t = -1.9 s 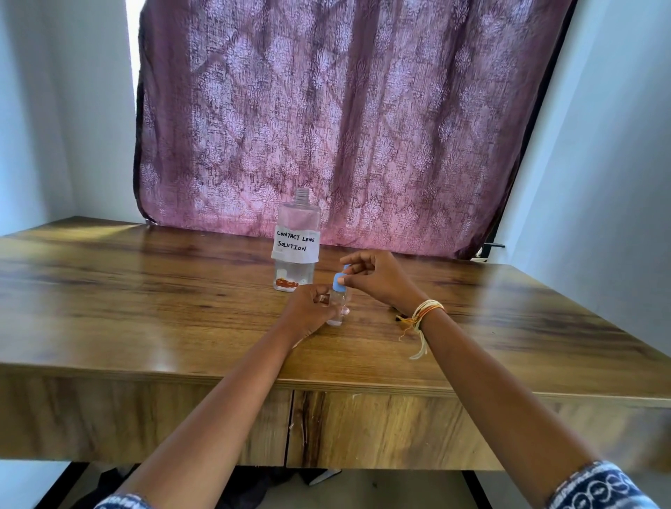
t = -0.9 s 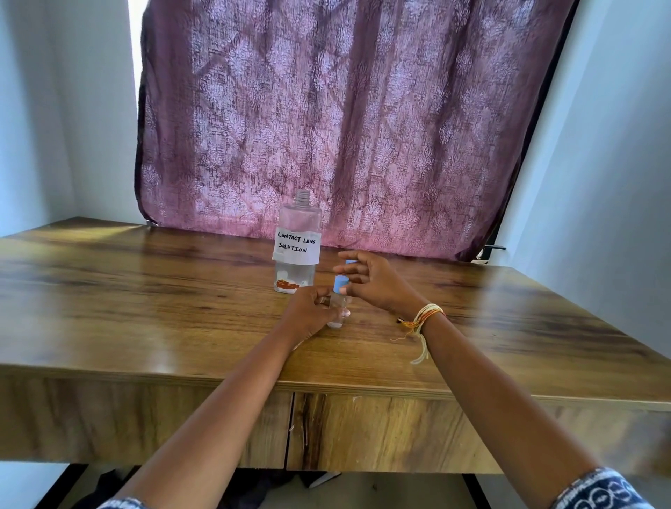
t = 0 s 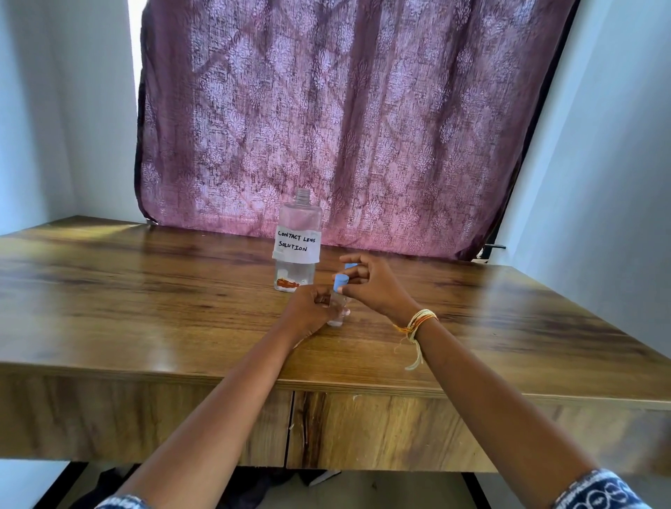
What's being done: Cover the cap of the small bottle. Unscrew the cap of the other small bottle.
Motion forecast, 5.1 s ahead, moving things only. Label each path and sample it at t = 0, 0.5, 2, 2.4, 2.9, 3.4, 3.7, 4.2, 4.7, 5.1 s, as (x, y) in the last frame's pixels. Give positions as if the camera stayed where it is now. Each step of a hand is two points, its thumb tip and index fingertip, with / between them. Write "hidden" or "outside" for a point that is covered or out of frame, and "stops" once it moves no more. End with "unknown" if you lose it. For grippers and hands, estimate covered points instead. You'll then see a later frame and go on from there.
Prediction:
small clear bottle: (338, 309) (336, 308) (333, 306) (289, 298) (237, 276) stops
light blue cap: (341, 282) (340, 282) (335, 282) (290, 276) (238, 253) stops
small clear bottle: hidden hidden (346, 284) (346, 284) (346, 284) (346, 284) (346, 284) (348, 285) (354, 294) (349, 298)
left hand: (348, 314)/(349, 300) (349, 315)/(349, 299) (336, 313)/(328, 293) (272, 307)/(280, 293) (222, 283)/(225, 273) (229, 300)/(236, 292) (285, 304)/(291, 300) (349, 280)/(339, 272) (359, 288)/(354, 278) (358, 291)/(356, 287)
right hand: (340, 292)/(342, 264) (350, 293)/(345, 262) (334, 323)/(334, 299) (275, 311)/(286, 304) (227, 283)/(241, 288) (259, 312)/(265, 301) (326, 312)/(322, 308) (354, 271)/(361, 265) (343, 272)/(351, 271) (343, 273)/(349, 273)

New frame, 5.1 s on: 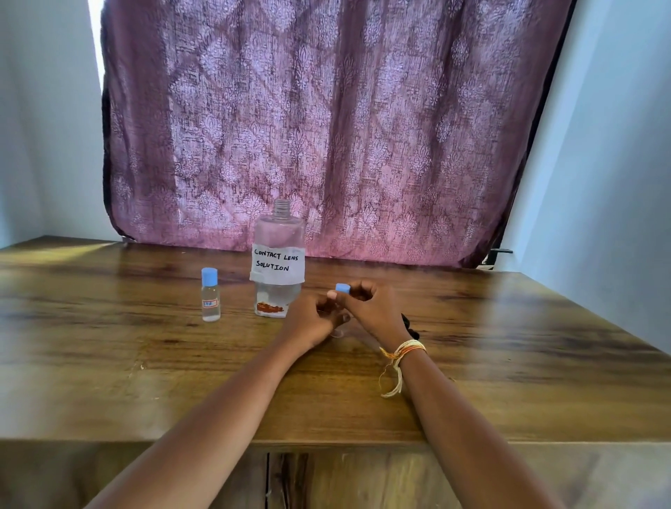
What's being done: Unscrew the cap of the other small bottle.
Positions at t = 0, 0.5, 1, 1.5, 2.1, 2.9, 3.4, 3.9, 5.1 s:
light blue cap: (343, 290) (343, 290) (343, 292) (344, 291) (344, 290) (343, 290) (343, 289) (345, 288) (366, 317)
right hand: (330, 295)/(338, 294) (336, 296)/(341, 281) (345, 296)/(341, 279) (337, 301)/(349, 271) (340, 300)/(348, 276) (347, 296)/(344, 280) (343, 294)/(344, 279) (339, 296)/(342, 278) (367, 326)/(359, 310)

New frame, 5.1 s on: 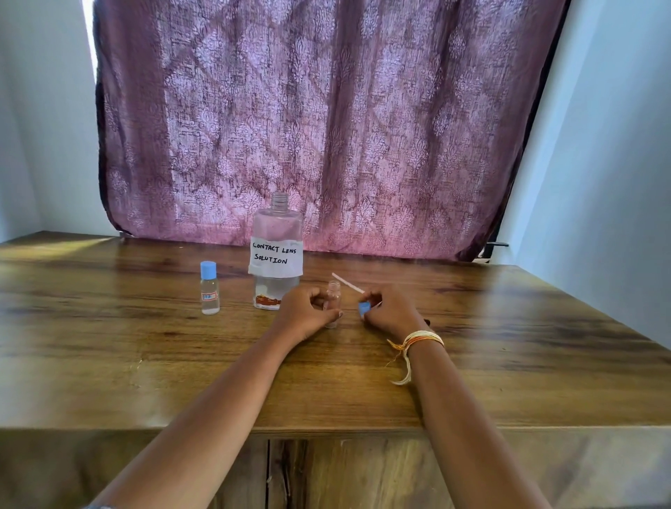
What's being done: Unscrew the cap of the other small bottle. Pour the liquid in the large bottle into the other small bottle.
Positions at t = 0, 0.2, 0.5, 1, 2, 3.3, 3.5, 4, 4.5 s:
small clear bottle: (332, 304) (332, 303) (332, 304) (314, 314) (314, 314) (314, 314) (314, 314) (312, 318) (312, 320)
large clear labelled solution bottle: (276, 256) (276, 256) (276, 256) (276, 256) (278, 257) (269, 273) (272, 275) (314, 284) (383, 296)
black pump dispenser with tube: (424, 321) (422, 316) (420, 314) (407, 317) stops
left hand: (342, 314)/(333, 300) (342, 316)/(334, 300) (342, 321)/(333, 300) (312, 310)/(305, 296) (263, 224)/(256, 217) (256, 237)/(261, 243) (257, 242)/(263, 250) (286, 288)/(296, 272) (311, 317)/(321, 308)
right hand: (365, 318)/(357, 302) (362, 319)/(363, 292) (364, 324)/(375, 300) (374, 320)/(377, 307) (289, 250)/(297, 206) (257, 287)/(288, 232) (254, 292)/(273, 250) (293, 293)/(302, 270) (361, 307)/(382, 275)

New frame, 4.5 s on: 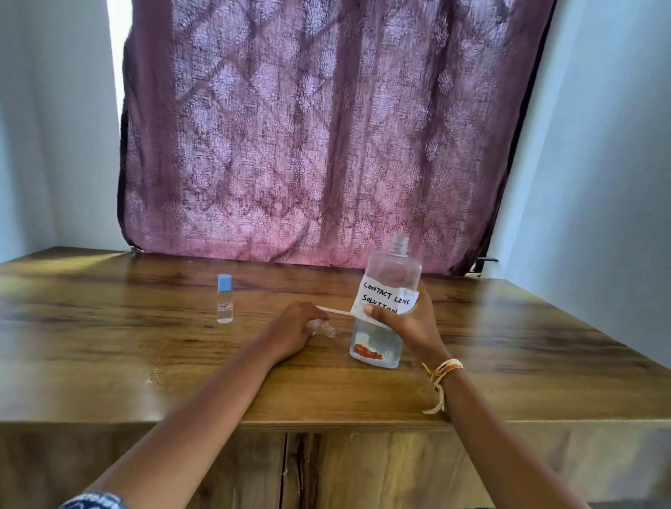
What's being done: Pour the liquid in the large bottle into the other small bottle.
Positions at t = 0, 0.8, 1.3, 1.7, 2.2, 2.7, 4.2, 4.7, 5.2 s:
small clear bottle: (321, 327) (297, 308) (303, 302) (305, 296) (306, 300) (303, 300) stops
large clear labelled solution bottle: (385, 305) (361, 299) (368, 296) (374, 289) (365, 281) (365, 275) (368, 271) stops
left hand: (318, 326)/(327, 317) (304, 295)/(307, 301) (310, 295)/(309, 289) (308, 291)/(313, 278) (309, 292)/(317, 283) stops
right hand: (365, 315)/(383, 286) (342, 306)/(364, 277) (350, 307)/(371, 269) (361, 309)/(369, 254) (362, 309)/(359, 252) (369, 303)/(361, 247) (376, 296)/(359, 246) stops

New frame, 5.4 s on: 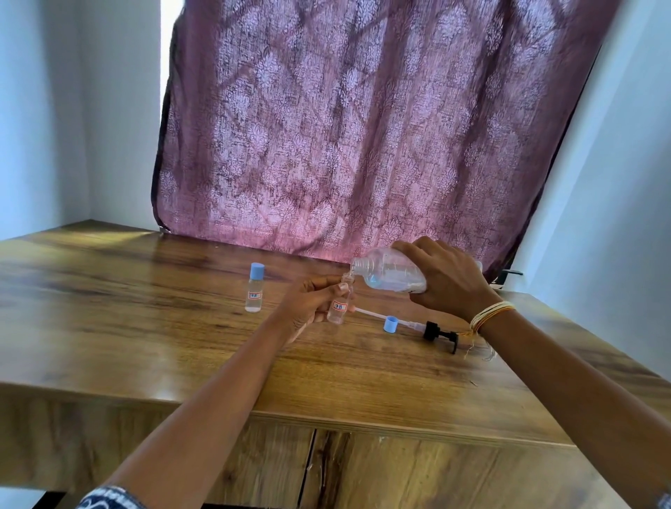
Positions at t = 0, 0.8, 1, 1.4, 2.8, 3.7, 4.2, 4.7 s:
large clear labelled solution bottle: (404, 272) (405, 270) (407, 268) (410, 268) (408, 269) (407, 271) (400, 278) (389, 274)
right hand: (410, 296)/(398, 245) (410, 293)/(399, 243) (412, 293)/(401, 243) (415, 292)/(403, 242) (415, 293)/(402, 243) (414, 295)/(402, 245) (404, 301)/(398, 251) (371, 297)/(392, 243)

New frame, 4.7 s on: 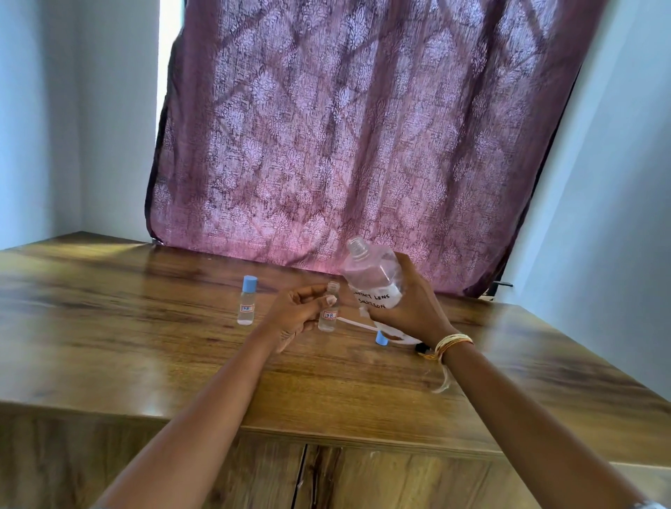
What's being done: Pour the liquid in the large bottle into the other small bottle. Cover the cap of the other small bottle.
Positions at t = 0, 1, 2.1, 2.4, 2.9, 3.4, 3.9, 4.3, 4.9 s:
small clear bottle: (329, 309) (294, 299) (305, 315) (328, 329) (332, 336) stops
light blue cap: (382, 338) (382, 338) (382, 338) (382, 338) (367, 335) (355, 321) (348, 312) (339, 309) (338, 314)
large clear labelled solution bottle: (380, 288) (328, 283) (325, 278) stops
left hand: (332, 305)/(335, 292) (300, 290)/(297, 283) (315, 306)/(308, 299) (336, 321)/(334, 310) (343, 329)/(340, 318) (342, 328)/(340, 317) (341, 327)/(338, 316) (338, 330)/(337, 322) (335, 344)/(335, 332)
right hand: (362, 309)/(383, 256) (315, 292)/(339, 262) (324, 314)/(344, 292) (380, 326)/(379, 320) (361, 340)/(361, 327) (349, 328)/(347, 306) (346, 318)/(346, 302) (345, 309)/(331, 295) (329, 312)/(337, 302)

